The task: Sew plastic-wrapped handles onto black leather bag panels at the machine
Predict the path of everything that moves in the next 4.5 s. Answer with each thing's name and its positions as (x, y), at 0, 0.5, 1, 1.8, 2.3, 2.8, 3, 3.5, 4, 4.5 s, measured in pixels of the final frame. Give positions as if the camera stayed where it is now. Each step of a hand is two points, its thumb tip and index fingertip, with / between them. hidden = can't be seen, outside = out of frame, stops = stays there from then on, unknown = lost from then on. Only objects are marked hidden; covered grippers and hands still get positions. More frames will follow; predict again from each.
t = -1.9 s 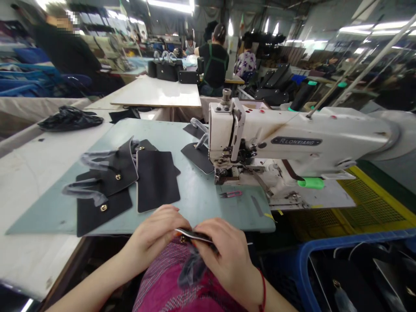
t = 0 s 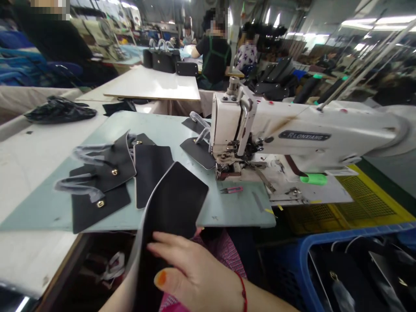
black bag panel with plastic-wrapped handle: hidden hidden hidden hidden hidden (229, 224) (220, 230) (238, 249) (221, 236) (220, 208)
plain black leather panel: (166, 221) (167, 254) (199, 246) (214, 243) (199, 255) (211, 233) (197, 234) (192, 233) (188, 233) (185, 232)
right hand: (156, 274)/(147, 245) (219, 198)/(220, 185) (249, 208)/(247, 204) (265, 220)/(260, 214) (254, 226)/(242, 221) (232, 237)/(234, 253) (218, 245)/(223, 258) (250, 244)/(244, 256) (241, 219)/(240, 227) (224, 221)/(222, 215)

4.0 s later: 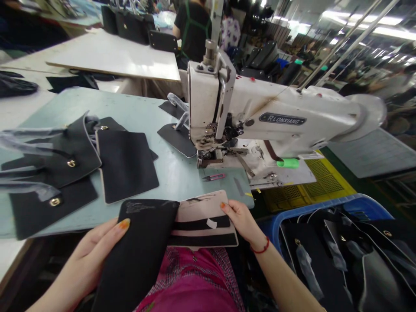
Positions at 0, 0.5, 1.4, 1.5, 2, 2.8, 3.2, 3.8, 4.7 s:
black bag panel with plastic-wrapped handle: (203, 222) (202, 195) (202, 197) (205, 199) (212, 203) (215, 204) (216, 206) (216, 209) (206, 209)
plain black leather panel: (167, 222) (164, 222) (194, 230) (196, 231) (210, 217) (218, 219) (219, 223) (219, 224) (210, 225)
right hand: (222, 204)/(222, 211) (206, 207)/(204, 202) (229, 194)/(228, 195) (231, 195)/(230, 195) (233, 203)/(234, 207) (227, 211)/(229, 215) (228, 215)/(227, 216) (223, 214)/(218, 210) (216, 212)/(214, 217)

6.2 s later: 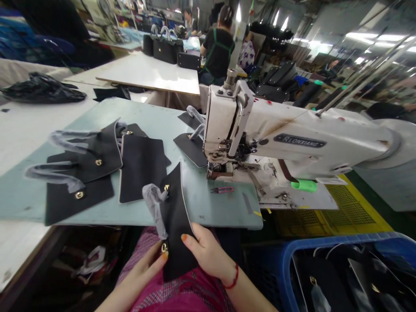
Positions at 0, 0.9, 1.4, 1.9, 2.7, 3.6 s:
black bag panel with plastic-wrapped handle: (174, 224) (191, 160) (191, 163) (192, 158) (190, 156) (183, 153)
right hand: (183, 235)/(174, 229) (208, 173)/(201, 182) (208, 174)/(202, 181) (207, 172)/(201, 182) (206, 169)/(197, 180) (206, 169)/(199, 181)

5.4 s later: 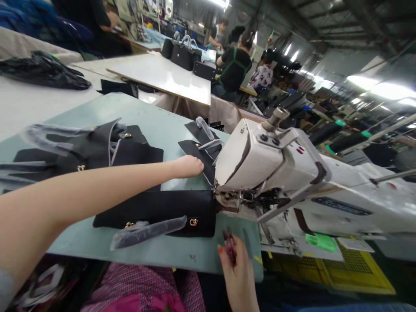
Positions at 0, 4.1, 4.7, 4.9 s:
pink thread snips: (229, 245) (230, 231) stops
left hand: (197, 162)/(198, 164) (116, 283)/outside (217, 293)/outside outside
right hand: (227, 244)/(225, 237) (220, 260)/(216, 250) outside outside

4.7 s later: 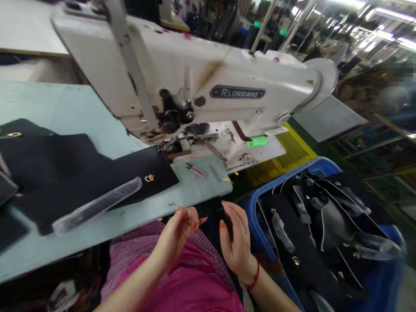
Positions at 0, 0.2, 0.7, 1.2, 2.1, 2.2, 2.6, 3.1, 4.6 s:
black bag panel with plastic-wrapped handle: (107, 191) (107, 191) (107, 191) (107, 191) (105, 185) (102, 185) (97, 186) (104, 189) (103, 180)
left hand: (185, 206)/(195, 229) (206, 213)/(212, 238) (216, 229)/(225, 217) (217, 210)/(220, 203) (146, 183)/(136, 162) (143, 181)/(140, 162) (136, 182)/(142, 172) unknown
right hand: (223, 224)/(220, 207) (233, 249)/(221, 230) (231, 242)/(236, 222) (233, 245)/(233, 227) (165, 164)/(168, 175) (164, 165)/(168, 177) (161, 166)/(170, 179) (164, 164)/(177, 176) (165, 173)/(165, 183)

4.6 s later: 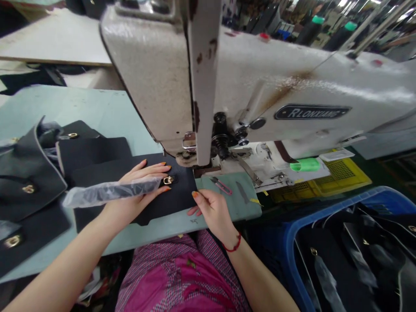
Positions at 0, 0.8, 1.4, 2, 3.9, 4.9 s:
black bag panel with plastic-wrapped handle: (133, 191) (135, 192) (135, 191) (134, 192) (158, 167) (137, 178)
left hand: (166, 189)/(167, 178) (166, 184)/(165, 176) (165, 181)/(167, 167) (164, 179)/(166, 168) unknown
right hand: (193, 194)/(191, 203) (193, 193)/(191, 204) (194, 191)/(190, 204) (192, 191)/(189, 205) (187, 167)/(183, 181) (193, 197)/(187, 209)

